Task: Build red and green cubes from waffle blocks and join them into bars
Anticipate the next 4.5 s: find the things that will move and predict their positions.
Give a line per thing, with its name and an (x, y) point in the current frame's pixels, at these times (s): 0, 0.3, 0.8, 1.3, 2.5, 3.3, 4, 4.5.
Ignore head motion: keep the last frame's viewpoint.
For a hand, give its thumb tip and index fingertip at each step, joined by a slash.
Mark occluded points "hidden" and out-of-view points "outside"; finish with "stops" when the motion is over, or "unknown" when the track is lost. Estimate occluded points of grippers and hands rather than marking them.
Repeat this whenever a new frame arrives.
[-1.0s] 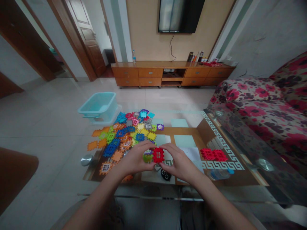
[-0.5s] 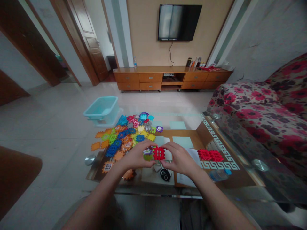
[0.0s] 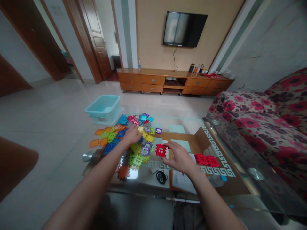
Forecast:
red waffle block assembly: (161, 150) (160, 151) (161, 150) (159, 150) (156, 153) (155, 156) stops
red waffle block: (136, 123) (136, 122) (137, 123) (145, 143) (153, 150) (152, 154) stops
left hand: (142, 133)/(140, 128) (142, 132)/(139, 127) (140, 131)/(141, 126) (145, 146)/(142, 140) (152, 150)/(153, 148) (152, 155)/(157, 154) (155, 153)/(156, 157) (154, 153)/(156, 157)
right hand: (164, 156)/(163, 147) (163, 157)/(162, 147) (163, 156)/(162, 147) (161, 156)/(161, 145) (160, 160)/(157, 148) (158, 164)/(153, 150) (153, 166)/(151, 151) (150, 167)/(150, 150)

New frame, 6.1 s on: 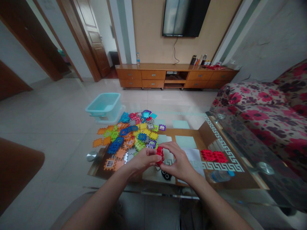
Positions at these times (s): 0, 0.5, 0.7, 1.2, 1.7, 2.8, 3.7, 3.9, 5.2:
red waffle block assembly: (160, 155) (161, 152) (162, 150) (161, 152) (160, 152) (160, 152) (163, 149) (163, 147) (158, 155)
red waffle block: hidden hidden hidden (137, 121) (137, 121) (136, 131) (147, 154) (151, 159) (156, 158)
left hand: (163, 159)/(162, 158) (158, 151)/(161, 153) (152, 140)/(154, 141) (132, 121)/(132, 119) (137, 121)/(137, 118) (138, 133)/(141, 132) (152, 146)/(152, 150) (155, 151)/(153, 153) (156, 151)/(157, 143)
right hand: (163, 162)/(158, 147) (162, 158)/(159, 145) (164, 156)/(162, 144) (164, 158)/(161, 147) (162, 158)/(159, 146) (162, 159)/(160, 147) (163, 156)/(163, 144) (159, 155)/(160, 144) (157, 165)/(156, 150)

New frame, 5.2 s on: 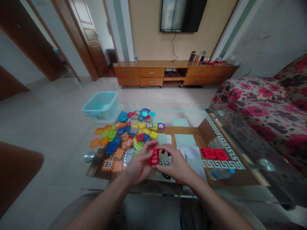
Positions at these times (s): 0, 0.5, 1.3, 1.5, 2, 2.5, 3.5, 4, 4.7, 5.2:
red waffle block assembly: (156, 155) (156, 159) (158, 156) (159, 158) (159, 159) (158, 159) (158, 159) (159, 159) (186, 149) (194, 150)
left hand: (154, 152)/(155, 143) (157, 161)/(157, 144) (158, 152)/(163, 154) (159, 154)/(164, 159) (159, 159)/(164, 157) (160, 160)/(164, 156) (161, 157)/(163, 159) (161, 158)/(165, 160) (155, 150)/(156, 152) (150, 148)/(154, 151)
right hand: (155, 165)/(155, 150) (156, 168)/(152, 153) (164, 163)/(156, 148) (164, 165)/(157, 151) (163, 166)/(156, 151) (162, 167)/(155, 151) (163, 166)/(156, 150) (163, 168)/(155, 154) (188, 154)/(184, 145) (196, 157)/(192, 146)

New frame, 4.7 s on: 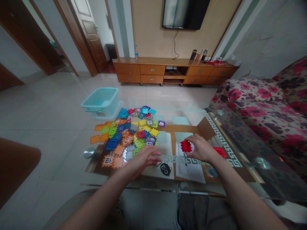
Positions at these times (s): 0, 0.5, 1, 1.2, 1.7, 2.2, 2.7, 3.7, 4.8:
red waffle block assembly: (186, 146) (193, 148) (196, 149) stops
left hand: (156, 147)/(157, 149) (151, 145)/(155, 148) stops
right hand: (188, 152)/(184, 143) (195, 154)/(191, 144) (198, 154)/(194, 145) stops

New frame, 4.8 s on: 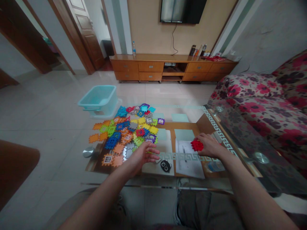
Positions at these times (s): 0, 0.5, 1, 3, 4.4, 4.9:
left hand: (150, 142)/(155, 147) (150, 142)/(155, 147) (150, 143)/(155, 147) (150, 142)/(152, 145) (143, 139)/(144, 131) (142, 135)/(142, 137)

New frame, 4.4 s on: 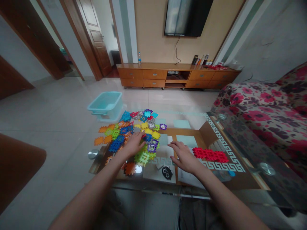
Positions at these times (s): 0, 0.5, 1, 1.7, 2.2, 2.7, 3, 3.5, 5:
red waffle block: (143, 137) (141, 139) (164, 163) (162, 156) (162, 156) (162, 157) (161, 157) (163, 157) (160, 156)
left hand: (146, 143)/(146, 135) (144, 139)/(145, 141) (162, 163)/(168, 162) (137, 137)/(135, 124) (135, 140)/(134, 132) (141, 142)/(144, 134) (142, 142)/(144, 136) (143, 133)/(141, 128) (137, 131)/(137, 123)
right hand: (173, 156)/(168, 146) (170, 158)/(165, 148) (161, 154)/(158, 155) (162, 154)/(162, 149) (161, 154)/(161, 150) (161, 155)/(160, 151) (160, 155)/(160, 151) (161, 155)/(161, 150) (160, 156)/(159, 150)

